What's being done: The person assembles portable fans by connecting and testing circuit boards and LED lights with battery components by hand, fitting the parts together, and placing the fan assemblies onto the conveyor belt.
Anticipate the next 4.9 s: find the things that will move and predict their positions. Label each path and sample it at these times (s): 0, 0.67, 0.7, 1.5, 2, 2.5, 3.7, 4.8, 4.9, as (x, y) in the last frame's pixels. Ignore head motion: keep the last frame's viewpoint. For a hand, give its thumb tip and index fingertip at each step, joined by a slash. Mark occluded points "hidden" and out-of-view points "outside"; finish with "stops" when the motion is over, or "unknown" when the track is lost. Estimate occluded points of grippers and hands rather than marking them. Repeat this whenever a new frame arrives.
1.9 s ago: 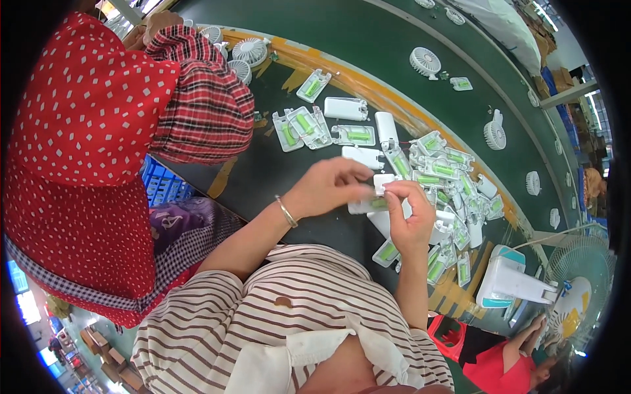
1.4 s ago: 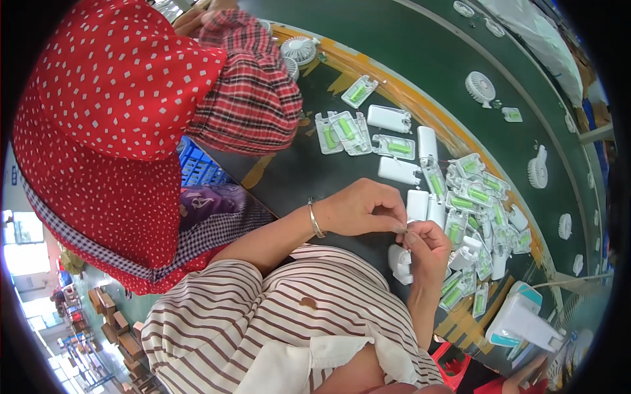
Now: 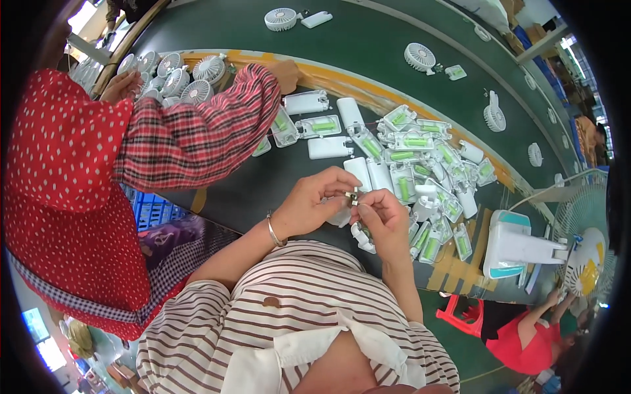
white battery case with green cell: (363, 236) (351, 220) (352, 220) (352, 217) (355, 220) (410, 116) (373, 104) stops
round white fan head with circuit board: (339, 214) (323, 209) (323, 209) (331, 214) (332, 216) (354, 168) (386, 83) stops
white battery case with green cell: (260, 146) (260, 146) (260, 146) (260, 146) (260, 146) (260, 146) (315, 206) (335, 230) (338, 231)
white battery case with green cell: (281, 124) (281, 124) (281, 124) (281, 124) (281, 124) (281, 124) (305, 166) (313, 224) (315, 221)
left hand: (346, 203)/(361, 177) (343, 192)/(348, 187) (341, 188)/(346, 185) (346, 192)/(349, 189) (346, 198)/(349, 195) (380, 128)/(377, 130) (302, 200)/(293, 188) (312, 201)/(312, 206) (311, 199)/(315, 200)
right hand: (361, 206)/(362, 204) (362, 205)/(367, 203) (363, 205)/(369, 202) (361, 194)/(363, 198) (359, 200)/(360, 200) (411, 176)/(421, 158) (325, 192)/(327, 192) (323, 214)/(319, 212) (325, 214)/(321, 213)

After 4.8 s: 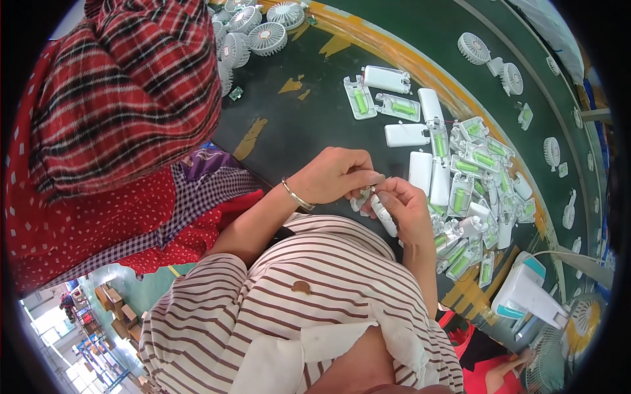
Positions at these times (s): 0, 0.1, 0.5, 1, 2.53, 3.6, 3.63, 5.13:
white battery case with green cell: (384, 216) (387, 217) (387, 220) (376, 208) (405, 215) (421, 245) (425, 247) (425, 241)
white battery case with green cell: (360, 200) (364, 197) (364, 202) hidden (329, 136) stops
round white fan head with circuit board: hidden hidden hidden hidden hidden (385, 63) (401, 89) (386, 222)
left hand: (371, 176)/(369, 181) (372, 173)/(374, 176) (362, 183)/(368, 180) (361, 190)/(366, 185) (408, 179)/(399, 175) (340, 30)/(343, 29) (352, 47)/(357, 46) (410, 191)/(415, 192)
right hand: (379, 195)/(374, 190) (382, 195)/(376, 193) (381, 198)/(377, 192) (381, 197)/(383, 192) (407, 188)/(404, 186) (416, 209)/(414, 208) stops

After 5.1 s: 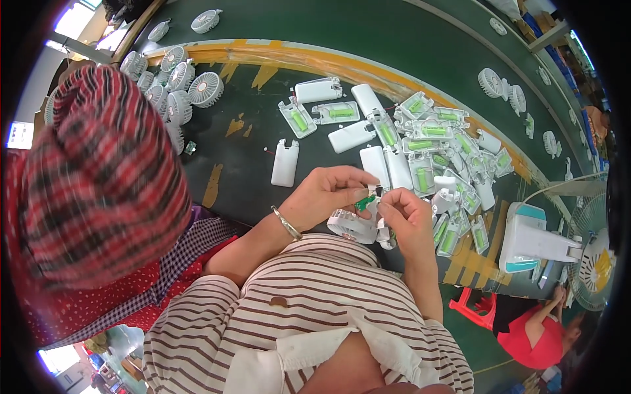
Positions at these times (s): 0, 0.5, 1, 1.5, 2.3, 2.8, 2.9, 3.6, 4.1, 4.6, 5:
white battery case with green cell: (385, 233) (387, 232) (386, 233) hidden hidden hidden hidden (447, 25) (466, 55) stops
round white fan head with circuit board: (352, 226) (356, 221) (357, 217) (357, 216) (355, 209) (355, 208) (355, 205) (435, 100) (475, 38) stops
white battery case with green cell: (318, 91) (318, 91) (318, 91) (318, 91) (318, 91) (318, 91) (318, 91) (320, 80) (322, 73) (359, 140) (357, 159)
white battery case with green cell: hidden hidden hidden hidden hidden hidden hidden hidden hidden (359, 190) (342, 182)
left hand: (365, 191)/(372, 190) (363, 194)/(369, 191) (364, 195)/(367, 191) (363, 189)/(365, 186) (360, 173)/(361, 170) (361, 182)/(361, 177) (361, 180)/(360, 177) (431, 23)/(431, 20) (323, 91)/(320, 69) (368, 143)/(368, 142) (357, 132)/(375, 143)
right hand: (379, 205)/(380, 204) (378, 207)/(378, 208) (379, 203)/(381, 203) (379, 192)/(384, 193) (376, 176)/(379, 176) (376, 177)/(380, 178) (377, 175)/(380, 177) (430, 173)/(423, 168) (409, 164)/(402, 166) (380, 127)/(376, 116) (386, 149)/(384, 117)

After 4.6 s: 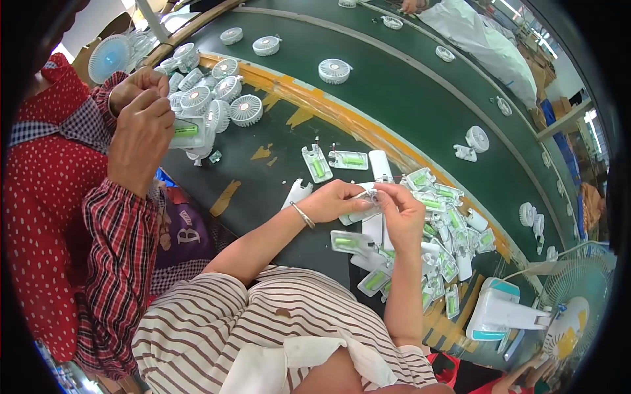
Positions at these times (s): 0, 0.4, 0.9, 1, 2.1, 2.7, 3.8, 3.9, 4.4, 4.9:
white battery case with green cell: (363, 200) (358, 216) (362, 220) (378, 212) (363, 237) (359, 261) (382, 247) (380, 256) (396, 262) (381, 267)
white battery case with green cell: (350, 242) (338, 230) stops
round white fan head with circuit board: hidden hidden hidden hidden hidden (312, 187) (302, 222) stops
round white fan head with circuit board: (334, 71) (334, 71) (334, 71) (334, 71) (334, 71) (334, 71) (334, 71) (334, 71) (380, 154) (367, 260)
left hand: (368, 204)/(368, 204) (362, 193)/(374, 206) (364, 205)/(364, 214) (362, 210)/(365, 206) (332, 176)/(333, 164) (311, 202)/(326, 165) (370, 130)/(367, 126) (377, 124)/(374, 113) (380, 164)/(390, 147) (371, 236)/(386, 229)
right hand: (382, 193)/(381, 184) (383, 212)/(388, 186) (382, 208)/(387, 207) (389, 209)/(391, 207) (364, 226)/(364, 227) (356, 246)/(355, 245) (385, 233)/(385, 232) (382, 239)/(382, 238) (396, 246)/(396, 244) (382, 241)/(383, 241)

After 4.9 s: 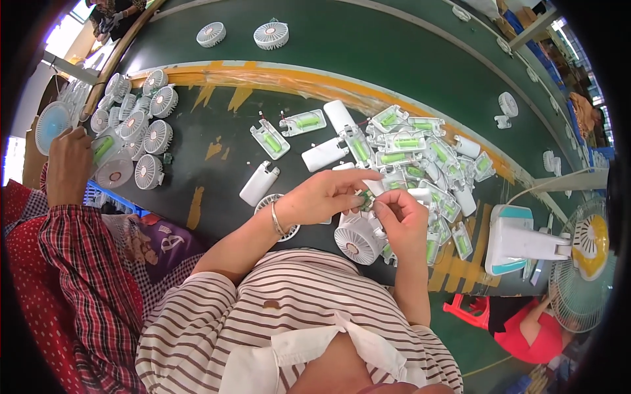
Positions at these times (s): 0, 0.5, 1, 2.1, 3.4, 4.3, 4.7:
white battery case with green cell: (383, 234) (388, 237) (388, 238) hidden (415, 49) (463, 69) (463, 69)
white battery case with green cell: (322, 204) (322, 204) (322, 204) (322, 204) (322, 204) (322, 204) (358, 190)
round white fan head with circuit board: (358, 237) (362, 235) (360, 234) (358, 232) (397, 31) (429, 51) (429, 51)
left hand: (360, 202)/(375, 189) (368, 198)/(377, 192) (366, 210)/(376, 191) (356, 210)/(367, 199) (401, 49)/(400, 44) (336, 161)/(326, 156) (359, 169)/(360, 162)
right hand: (375, 204)/(377, 203) (380, 206)/(382, 207) (380, 212)/(383, 212) (373, 217)/(377, 214) (381, 196)/(378, 190) (386, 186)/(389, 172) (349, 185)/(363, 157)

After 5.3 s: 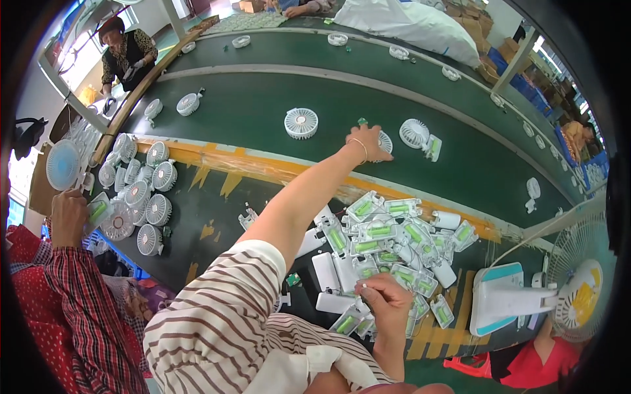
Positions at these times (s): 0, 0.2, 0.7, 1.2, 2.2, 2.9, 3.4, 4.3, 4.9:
round white fan head with circuit board: (380, 144) (364, 189) (305, 284) (302, 295) stops
round white fan head with circuit board: (301, 122) (301, 122) (301, 122) (301, 122) (301, 122) (301, 122) (301, 122) (382, 175) (334, 282)
left hand: (390, 161)/(377, 127) (357, 206)/(381, 171) (342, 273)/(340, 248) (335, 276)/(350, 261) (335, 281)/(342, 266) (333, 286)/(338, 272) (335, 278)/(336, 268) (384, 200)/(397, 154) (318, 279)/(321, 252)
right hand: (361, 291)/(361, 282) (371, 292)/(367, 285) (377, 286)/(378, 284) (359, 278)/(360, 277) (353, 284)/(356, 284) (349, 287)/(351, 285) (346, 276)/(349, 275) (421, 265)/(403, 260) (314, 299)/(342, 262)

